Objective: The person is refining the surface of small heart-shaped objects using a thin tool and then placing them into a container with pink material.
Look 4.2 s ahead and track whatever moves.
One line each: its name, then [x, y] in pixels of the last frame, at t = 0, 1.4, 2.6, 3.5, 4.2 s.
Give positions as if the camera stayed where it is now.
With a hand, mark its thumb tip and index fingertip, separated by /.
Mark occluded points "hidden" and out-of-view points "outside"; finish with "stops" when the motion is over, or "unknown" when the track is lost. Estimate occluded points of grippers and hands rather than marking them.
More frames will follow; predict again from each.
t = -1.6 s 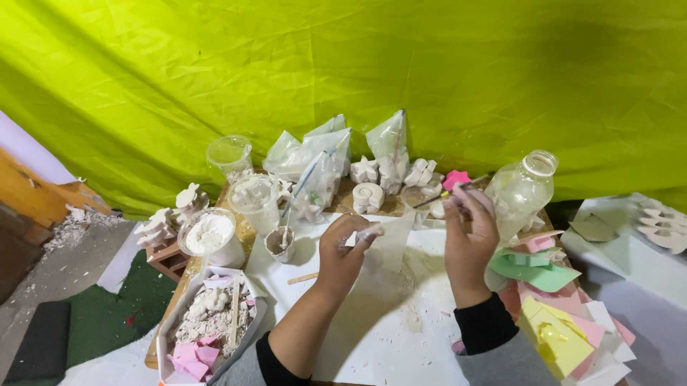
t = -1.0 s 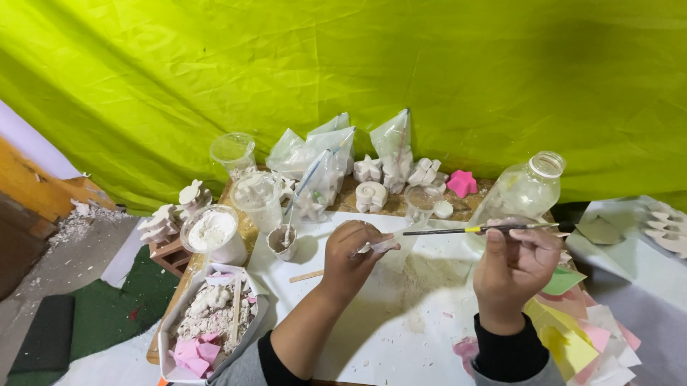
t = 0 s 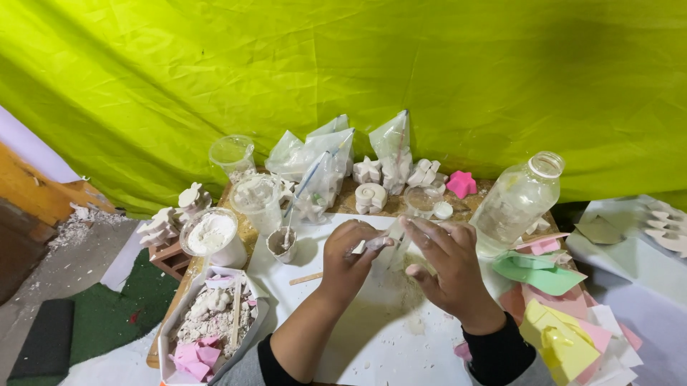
clear zip bag: [389, 252] [384, 239] [386, 240] [383, 238] [398, 241]
thin black and yellow paintbrush: [397, 247] [390, 237] [384, 241] hidden [398, 258]
small white and yellow paint pot: hidden hidden [415, 209] [389, 224] hidden
left hand: [385, 240]/[388, 241] [372, 224]/[367, 233] [379, 228]/[362, 236] [392, 236]/[382, 216] [395, 241]/[379, 216]
right hand: [412, 274]/[402, 223] [408, 235]/[414, 219] [437, 206]/[423, 218] [394, 229]/[389, 226] [419, 216]/[413, 223]

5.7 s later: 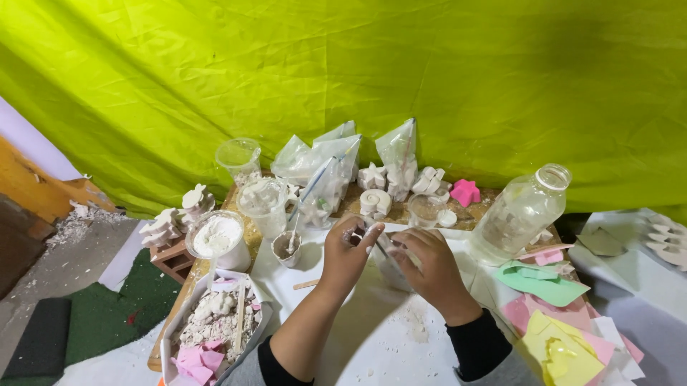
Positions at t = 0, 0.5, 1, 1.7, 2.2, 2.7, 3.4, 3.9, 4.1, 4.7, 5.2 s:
clear zip bag: [389, 257] [393, 256] [390, 253] [345, 187] [349, 169] [347, 176] [340, 181] stops
small plaster-coated plastic cup: [287, 249] [287, 249] [287, 249] [287, 249] [287, 249] [287, 249] [287, 249] [287, 249] [282, 254] [392, 298] [440, 297]
plaster-coated stirring stick: [293, 237] [293, 237] [293, 237] [293, 237] [293, 237] [293, 237] [293, 237] [293, 237] [289, 239] [400, 281] [450, 288]
left hand: [381, 226]/[366, 236] [392, 241]/[387, 240] [385, 243]/[380, 239] [348, 179]/[338, 178] [352, 151]/[337, 146] [349, 159]/[324, 150] [369, 330]/[367, 296] [335, 282]/[283, 246] [299, 259]/[276, 232] [395, 310]/[392, 305] [271, 304]/[239, 262]
right hand: [390, 249]/[387, 244] [396, 246]/[394, 248] [395, 265]/[394, 257] [398, 241]/[397, 226] [393, 248]/[389, 232] [390, 249]/[383, 235] [403, 247]/[396, 234] [431, 285]/[423, 270] [438, 291]/[431, 277] [389, 327]/[411, 268] [417, 305]/[435, 272]

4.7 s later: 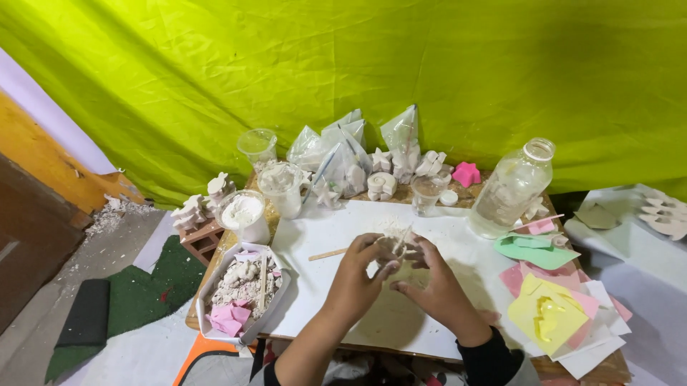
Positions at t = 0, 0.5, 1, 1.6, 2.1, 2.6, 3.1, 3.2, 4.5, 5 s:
small plaster-coated plastic cup: [393, 253] [435, 253] [443, 254] [438, 257] [434, 261] [413, 243] [407, 228] [408, 229] [390, 238] [384, 244]
plaster-coated stirring stick: [400, 242] [445, 248] [454, 248] [446, 251] [444, 254] [425, 229] [423, 212] [425, 214] [413, 225] [405, 235]
white paper box of plaster crumbs and pink scraps: [243, 292] [243, 292] [245, 292] [293, 284] [391, 279] [390, 287] stops
left hand: [396, 266]/[394, 262] [290, 263]/[262, 229] [214, 278]/[205, 276] [258, 282]/[265, 288] [359, 272]/[356, 279] [362, 282]/[364, 250] [402, 250]/[413, 213] [403, 251]/[415, 210] [402, 270]/[410, 229] [395, 268]/[401, 229]
right hand: [392, 284]/[411, 235] [417, 264]/[433, 237] [418, 259]/[440, 237] [414, 263]/[435, 240] [413, 267]/[434, 248] [394, 260]/[406, 239] [391, 248]/[399, 211] [392, 251]/[402, 209] [413, 223]/[409, 215] [406, 232]/[401, 231]

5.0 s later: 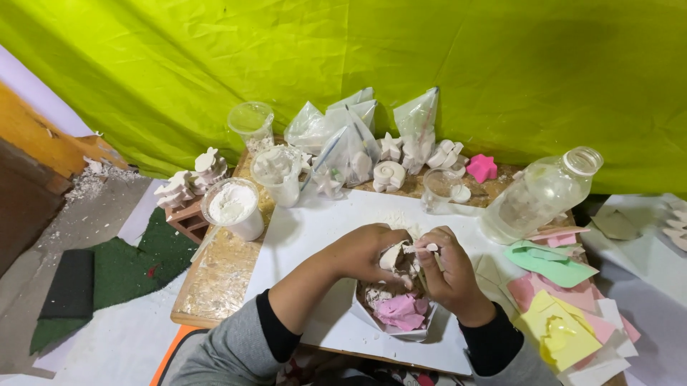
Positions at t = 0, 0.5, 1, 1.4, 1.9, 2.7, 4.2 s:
small plaster-coated plastic cup: [397, 261] [397, 259] [392, 254] [399, 253] [397, 255] [401, 244] [405, 235]
plaster-coated stirring stick: [420, 249] [423, 252] [423, 253] [434, 242] [432, 237] [429, 234] [434, 231]
left hand: [405, 283]/[415, 239] [406, 287]/[412, 252] [408, 286]/[406, 251] [390, 224]/[403, 234] [412, 249]/[408, 243] [407, 255]/[400, 234] [404, 226]/[407, 215]
right hand: [423, 249]/[417, 246] [428, 252]/[419, 250] [429, 254]/[417, 253] [450, 243]/[436, 243] [450, 234]/[436, 235] [439, 231]/[429, 229] [436, 234]/[433, 228]

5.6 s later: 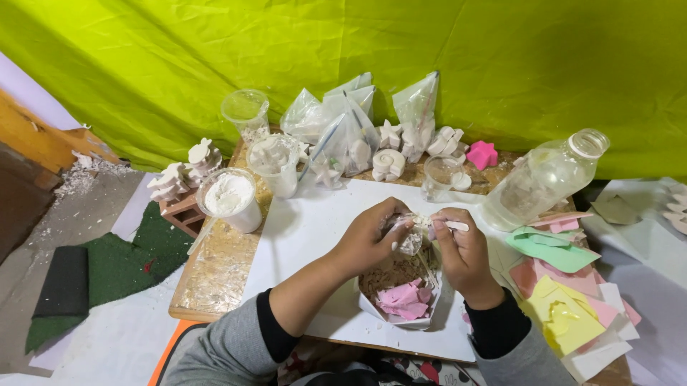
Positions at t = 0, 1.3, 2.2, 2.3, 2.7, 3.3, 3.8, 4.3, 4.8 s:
left hand: [409, 228]/[408, 217] [415, 240]/[415, 216] [410, 228]/[414, 219] [407, 225]/[411, 220] [403, 222]/[402, 222] [400, 219]/[402, 222] [415, 230]/[417, 217] [414, 233]/[410, 225] [405, 230]/[411, 223]
right hand: [442, 223]/[434, 221] [450, 222]/[444, 221] [453, 215]/[447, 214] [452, 218]/[444, 216] [450, 220]/[442, 218] [448, 221]/[440, 219] [458, 218]/[454, 215] [457, 218]/[452, 216] [453, 222]/[447, 221]

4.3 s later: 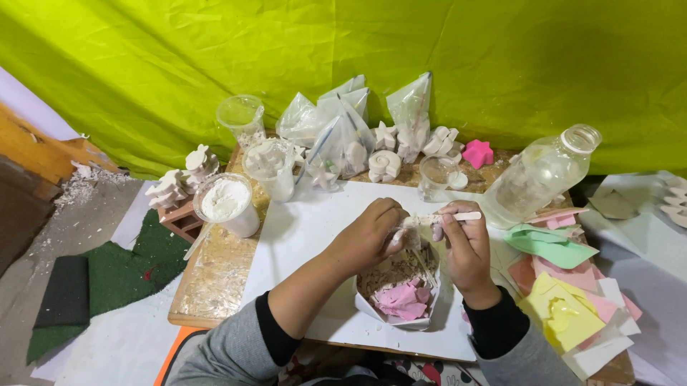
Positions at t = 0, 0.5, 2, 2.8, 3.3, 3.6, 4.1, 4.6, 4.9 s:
small plaster-coated plastic cup: [406, 236] [413, 232] [403, 235] [409, 240] [406, 235] [403, 234] [386, 247] [392, 244] [393, 237]
plaster-coated stirring stick: [443, 219] [443, 223] [446, 226] [441, 228] [443, 223] [442, 215] [429, 239] [438, 232] [438, 229]
left hand: [409, 233]/[405, 225] [400, 230]/[405, 223] [410, 236]/[411, 223] [404, 230]/[405, 232] [406, 232]/[406, 229] [405, 230]/[404, 231] [398, 235]/[398, 244] [401, 240]/[402, 227] [399, 226]/[400, 224]
right hand: [451, 217]/[446, 215] [447, 221]/[440, 220] [453, 227]/[450, 227] [448, 230]/[438, 233] [457, 219]/[438, 222] [442, 218]/[430, 213] [417, 243]/[422, 235] [430, 232]/[431, 229] [415, 232]/[418, 223]

